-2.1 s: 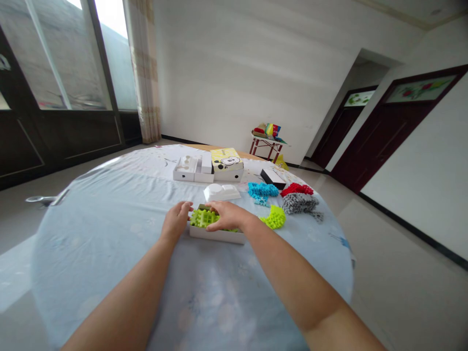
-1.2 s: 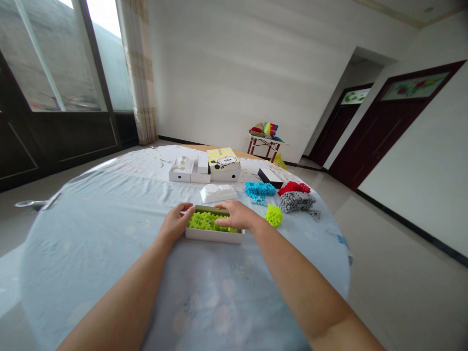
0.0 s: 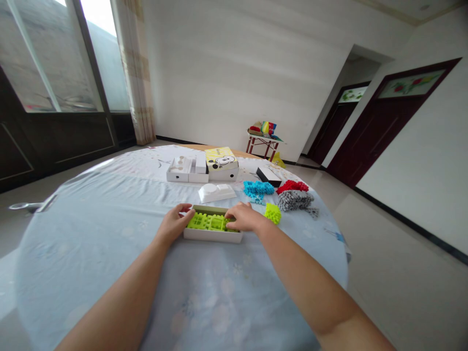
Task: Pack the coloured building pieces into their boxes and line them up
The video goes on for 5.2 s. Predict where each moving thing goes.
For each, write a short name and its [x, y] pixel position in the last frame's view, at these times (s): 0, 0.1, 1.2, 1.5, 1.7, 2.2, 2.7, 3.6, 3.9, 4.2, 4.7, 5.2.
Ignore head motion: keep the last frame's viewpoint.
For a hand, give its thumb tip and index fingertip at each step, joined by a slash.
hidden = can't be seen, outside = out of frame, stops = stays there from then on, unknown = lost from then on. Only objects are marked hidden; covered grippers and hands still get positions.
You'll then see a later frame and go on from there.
stack of green building pieces: [273, 211] [273, 211] [271, 209] [272, 210] [272, 211] [249, 207] [232, 223] stops
stack of green building pieces: hidden hidden hidden hidden hidden [275, 217] [275, 217] [273, 216] [272, 216] [272, 216] [255, 210] [219, 218]
right hand: [228, 227]/[224, 222] [229, 228]/[225, 222] [267, 213]/[272, 202] [267, 215]/[273, 204] [267, 215]/[271, 205] [243, 214]/[248, 197] [231, 225]/[235, 207] [270, 218]/[276, 208] [270, 219]/[275, 208] [270, 219]/[275, 208] [252, 216]/[255, 198] [221, 229]/[219, 210]

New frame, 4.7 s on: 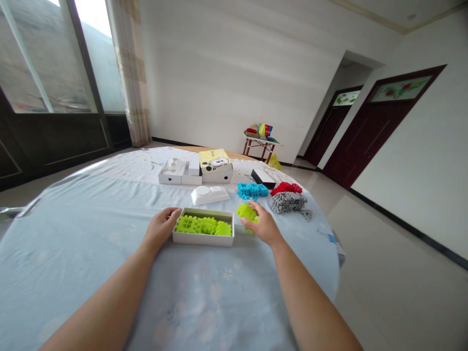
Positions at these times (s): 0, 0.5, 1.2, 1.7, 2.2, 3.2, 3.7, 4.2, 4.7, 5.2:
stack of green building pieces: [247, 213] [209, 221] [209, 224] stops
green building piece: hidden [264, 223] [264, 223] [264, 223] [264, 223] [265, 221] [265, 221] [263, 214] [261, 207] [224, 215]
right hand: [244, 219]/[248, 201] [212, 233]/[210, 214] [212, 236]/[210, 217] [226, 224]/[222, 215] [210, 229]/[209, 212] [248, 206]/[245, 202] [262, 220]/[262, 212] unknown

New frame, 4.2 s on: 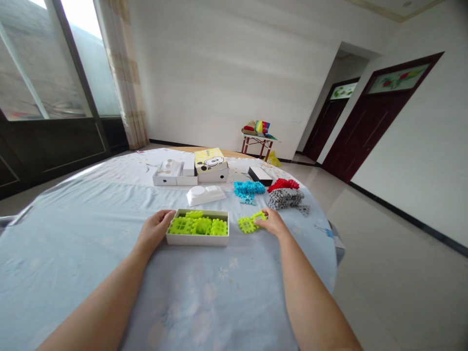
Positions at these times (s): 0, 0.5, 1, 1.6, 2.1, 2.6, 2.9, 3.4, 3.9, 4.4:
green building piece: [259, 212] [256, 205] [219, 214] [221, 207] [217, 214] stops
green building piece: [247, 224] [247, 224] [247, 224] [247, 224] [247, 224] [247, 224] [243, 227] [246, 227] [212, 203] [186, 210]

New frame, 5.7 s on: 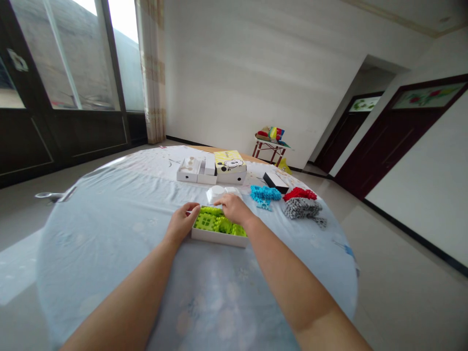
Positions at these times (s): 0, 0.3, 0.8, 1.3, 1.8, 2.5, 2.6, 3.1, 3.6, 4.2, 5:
white moulded plastic lid: [221, 193] [221, 193] [221, 193] [221, 193] [221, 193] [221, 193] [221, 193] [223, 195] [216, 191] [220, 214] [223, 219]
left hand: [200, 207]/[201, 208] [201, 208]/[201, 208] [202, 208]/[202, 208] [204, 209]/[201, 209] [204, 210]/[201, 209] [197, 205]/[195, 204] [197, 202]/[194, 200] [220, 190]/[214, 179] [214, 193]/[207, 182] [213, 215]/[213, 197] [201, 233]/[204, 199]
right hand: [223, 206]/[212, 206] [238, 204]/[225, 200] [241, 213]/[238, 212] [236, 212]/[234, 209] [225, 221]/[220, 217] [257, 213]/[253, 211] [258, 216]/[253, 214] [256, 218]/[251, 216] [256, 217]/[251, 216] [256, 218]/[252, 217] [251, 217]/[249, 209]

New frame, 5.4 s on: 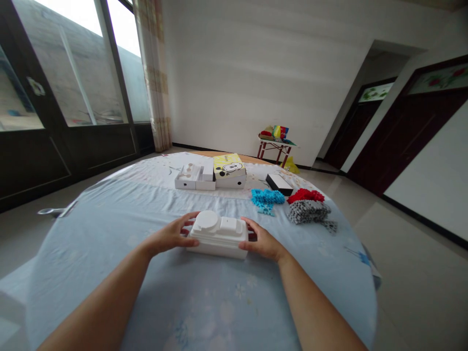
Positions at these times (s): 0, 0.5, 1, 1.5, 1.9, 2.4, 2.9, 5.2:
small white box: [217, 247] [225, 244] [224, 244] [224, 243] [223, 242] [244, 219] [266, 167] hidden
white moulded plastic lid: [219, 228] [226, 227] [225, 226] [225, 227] [225, 226] [244, 205] [270, 159] hidden
left hand: [198, 243]/[203, 214] [206, 241]/[208, 214] [205, 236]/[209, 215] [203, 234]/[208, 213] [197, 220]/[203, 214] [195, 212]/[200, 218] [196, 215]/[201, 221] [197, 218]/[202, 224]
right hand: [241, 246]/[241, 218] [245, 239]/[247, 216] [245, 240]/[245, 217] [248, 257]/[247, 216] [253, 259]/[247, 215] [271, 226]/[264, 197] [273, 172]/[284, 163] unknown

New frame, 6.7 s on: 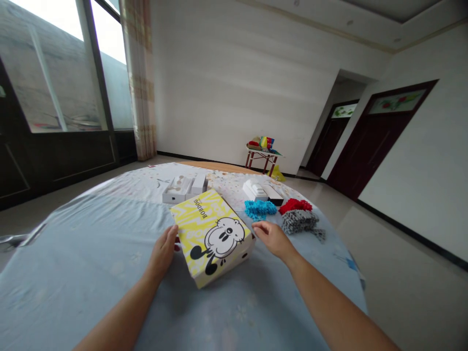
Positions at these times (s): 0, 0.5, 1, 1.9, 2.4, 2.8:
yellow cartoon shoebox lid: [212, 231] [189, 223] [124, 219] [133, 220] stops
white cardboard shoebox base: [225, 261] [211, 259] [214, 239] [237, 241] [233, 249] [232, 249]
left hand: [180, 226]/[185, 232] [161, 218]/[166, 218] [127, 226]/[132, 222] [162, 219]/[165, 215] [190, 227]/[190, 221] [186, 224]/[184, 226]
right hand: [252, 230]/[249, 229] [233, 220]/[224, 213] [237, 224]/[240, 215] [254, 216]/[249, 218] [261, 215]/[254, 218] [259, 222]/[254, 216]

